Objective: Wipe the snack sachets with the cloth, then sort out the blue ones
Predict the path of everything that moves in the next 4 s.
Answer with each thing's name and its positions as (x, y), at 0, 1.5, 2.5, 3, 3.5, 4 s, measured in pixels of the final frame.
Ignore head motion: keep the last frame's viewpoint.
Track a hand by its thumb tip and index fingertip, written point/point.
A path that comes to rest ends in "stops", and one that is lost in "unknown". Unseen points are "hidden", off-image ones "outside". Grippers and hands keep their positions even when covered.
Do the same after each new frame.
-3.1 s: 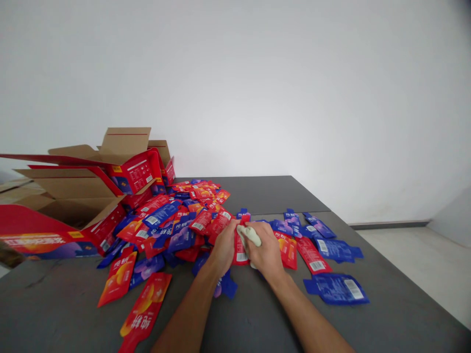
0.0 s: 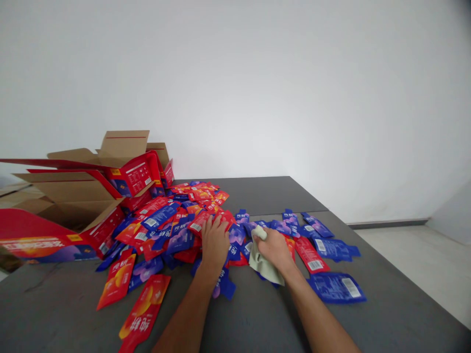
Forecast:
pale green cloth: (262, 259) (265, 236) (261, 236) (244, 247) (261, 237) (271, 252)
red snack sachet: (220, 222) (215, 229) (215, 229) (215, 229) (215, 229) (218, 241)
blue snack sachet: (237, 234) (239, 225) (244, 240) (236, 232) (246, 238) (247, 230)
left hand: (226, 231)/(229, 224) (238, 227)/(238, 234) (240, 249)/(249, 222) (232, 225)/(236, 221) (247, 235)/(249, 227) (262, 249)/(258, 232)
right hand: (259, 237)/(258, 239) (269, 221)/(269, 216) (259, 225)/(255, 220) (240, 239)/(237, 232) (259, 225)/(255, 221) (270, 234)/(267, 234)

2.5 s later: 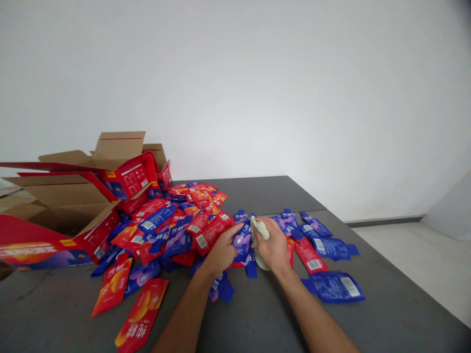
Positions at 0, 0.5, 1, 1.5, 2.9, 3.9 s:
pale green cloth: (259, 237) (242, 248) (259, 238) (270, 253) (271, 252) (261, 241)
red snack sachet: (213, 231) (213, 231) (213, 231) (216, 243) hidden hidden
blue snack sachet: (242, 241) (234, 234) (245, 239) (246, 230) (235, 211) (232, 213)
blue snack sachet: hidden hidden hidden hidden (250, 221) (241, 232)
left hand: (239, 251)/(247, 223) (230, 226)/(234, 222) (245, 236)/(247, 228) (261, 250)/(256, 233) (240, 227)/(240, 221) (235, 230)/(235, 221)
right hand: (257, 226)/(254, 221) (239, 241)/(235, 234) (257, 226)/(253, 221) (269, 234)/(266, 234) (268, 230)/(267, 230) (260, 224)/(257, 218)

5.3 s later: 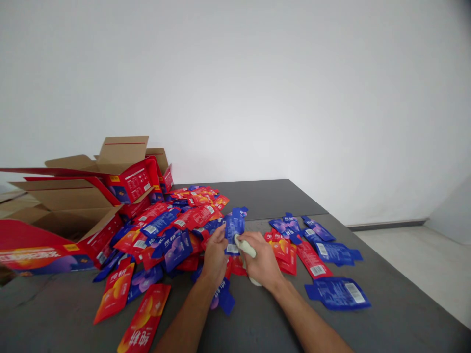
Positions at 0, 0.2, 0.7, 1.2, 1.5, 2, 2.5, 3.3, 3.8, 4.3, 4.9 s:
pale green cloth: (247, 251) (254, 255) (250, 247) (237, 259) (263, 261) (267, 263) (265, 262) (263, 269) (263, 265) (249, 258) (241, 255)
blue snack sachet: (235, 232) (236, 235) (236, 249) (234, 242) (229, 233) (218, 238) (218, 238) (218, 238) (218, 238) (218, 238) hidden
red snack sachet: (238, 265) (238, 265) (238, 265) (238, 265) (238, 265) (245, 258) (247, 249) (246, 258) (244, 262) (238, 244) (237, 242)
left hand: (233, 240)/(229, 224) (233, 240)/(226, 222) (237, 235)/(240, 231) (230, 233)/(233, 230) (231, 239)/(234, 225) (243, 248)/(253, 245) (251, 254)/(250, 242) (243, 263)/(244, 252) (242, 254)/(245, 258) (237, 235)/(238, 227) (234, 233)/(236, 224)
right hand: (245, 249)/(237, 241) (250, 238)/(250, 230) (249, 243)/(242, 235) (237, 264)/(225, 258) (257, 239)/(254, 240) (264, 243)/(262, 242) (263, 244)/(258, 244) (258, 248)/(255, 249) (258, 243)/(257, 246) (244, 246)/(238, 242) (239, 256)/(232, 257)

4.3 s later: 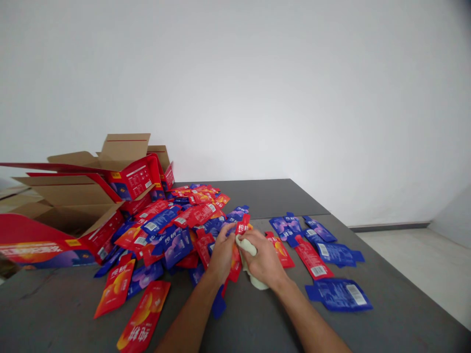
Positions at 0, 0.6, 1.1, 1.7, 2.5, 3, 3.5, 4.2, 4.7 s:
pale green cloth: (249, 257) (241, 254) (252, 257) (250, 254) (262, 264) (270, 261) (267, 261) (251, 266) (243, 266)
red snack sachet: (238, 242) (237, 240) (233, 237) (238, 250) (230, 232) (227, 250) stops
red snack sachet: (280, 251) (280, 251) (280, 251) (280, 251) (280, 251) (261, 244) (254, 245) (245, 239) (239, 237)
left hand: (237, 233)/(238, 226) (235, 231)/(237, 222) (230, 229)/(228, 221) (239, 232)/(244, 227) (234, 238)/(235, 226) (250, 254)/(258, 256) (256, 252)/(258, 242) (240, 228)/(246, 223) (235, 229)/(235, 222)
right hand: (244, 245)/(238, 241) (240, 254)/(232, 256) (248, 242)/(244, 236) (248, 243)/(242, 235) (256, 242)/(252, 244) (271, 240)/(268, 240) (262, 242)/(259, 240) (248, 247)/(242, 245) (245, 256)/(234, 251)

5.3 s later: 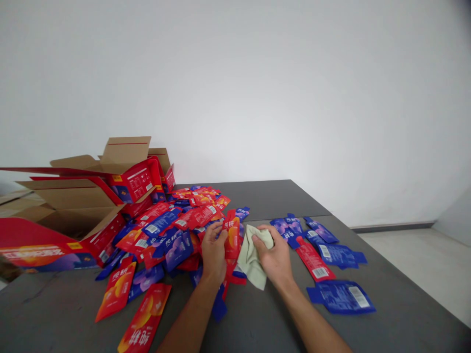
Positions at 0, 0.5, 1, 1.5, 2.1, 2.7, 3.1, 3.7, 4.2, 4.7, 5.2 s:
pale green cloth: (252, 255) (246, 253) (263, 241) (246, 255) (265, 267) (269, 271) (264, 263) (254, 257) (260, 249) (249, 262) (257, 254)
red snack sachet: (232, 236) (235, 245) (248, 248) (242, 233) (213, 230) (211, 235) stops
red snack sachet: hidden hidden hidden hidden (250, 247) (251, 245) (251, 239) (236, 234) (247, 248) (245, 235) (244, 242)
left hand: (228, 230)/(223, 223) (233, 230)/(235, 225) (248, 261)/(256, 230) (243, 251)/(239, 221) (223, 245)/(225, 231) (250, 269)/(255, 249) (250, 258)/(253, 236) (238, 234)/(237, 224) (248, 264)/(256, 229) (246, 258)/(243, 224) (244, 258)/(247, 226)
right hand: (256, 236)/(256, 232) (245, 250)/(237, 242) (263, 235)/(257, 224) (245, 253)/(233, 249) (262, 244)/(260, 244) (261, 248)/(260, 246) (255, 241)/(257, 239) (249, 241)/(248, 237) (262, 232)/(259, 227) (250, 247)/(238, 238) (258, 236)/(252, 229)

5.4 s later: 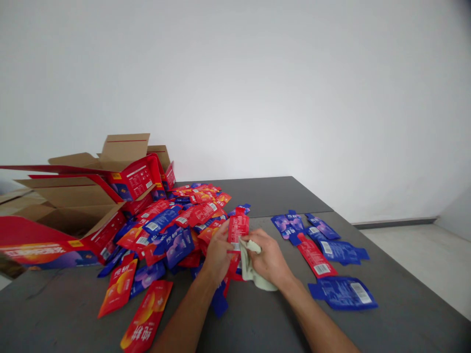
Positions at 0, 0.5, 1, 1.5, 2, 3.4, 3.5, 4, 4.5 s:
pale green cloth: (252, 264) (251, 255) (247, 254) (248, 258) (248, 266) (307, 273) (308, 273) (304, 266) (261, 252)
red snack sachet: (238, 231) (234, 234) (238, 237) (239, 238) (233, 224) (254, 236) (254, 236) (254, 236) hidden
blue snack sachet: (285, 227) (285, 227) (285, 227) (285, 227) (285, 227) (289, 223) (288, 223) (284, 232) (249, 252)
left hand: (240, 244)/(235, 217) (235, 232)/(227, 217) (234, 229)/(240, 223) (234, 232)/(240, 231) (235, 236)/(237, 221) (295, 247)/(300, 230) (294, 246)/(298, 231) (288, 231)/(289, 237) (249, 225)/(255, 230)
right hand: (251, 248)/(239, 243) (252, 236)/(248, 229) (248, 244)/(240, 235) (250, 244)/(241, 235) (252, 249)/(241, 244) (307, 248)/(301, 243) (306, 247)/(301, 244) (302, 238)/(298, 238) (262, 235)/(254, 228)

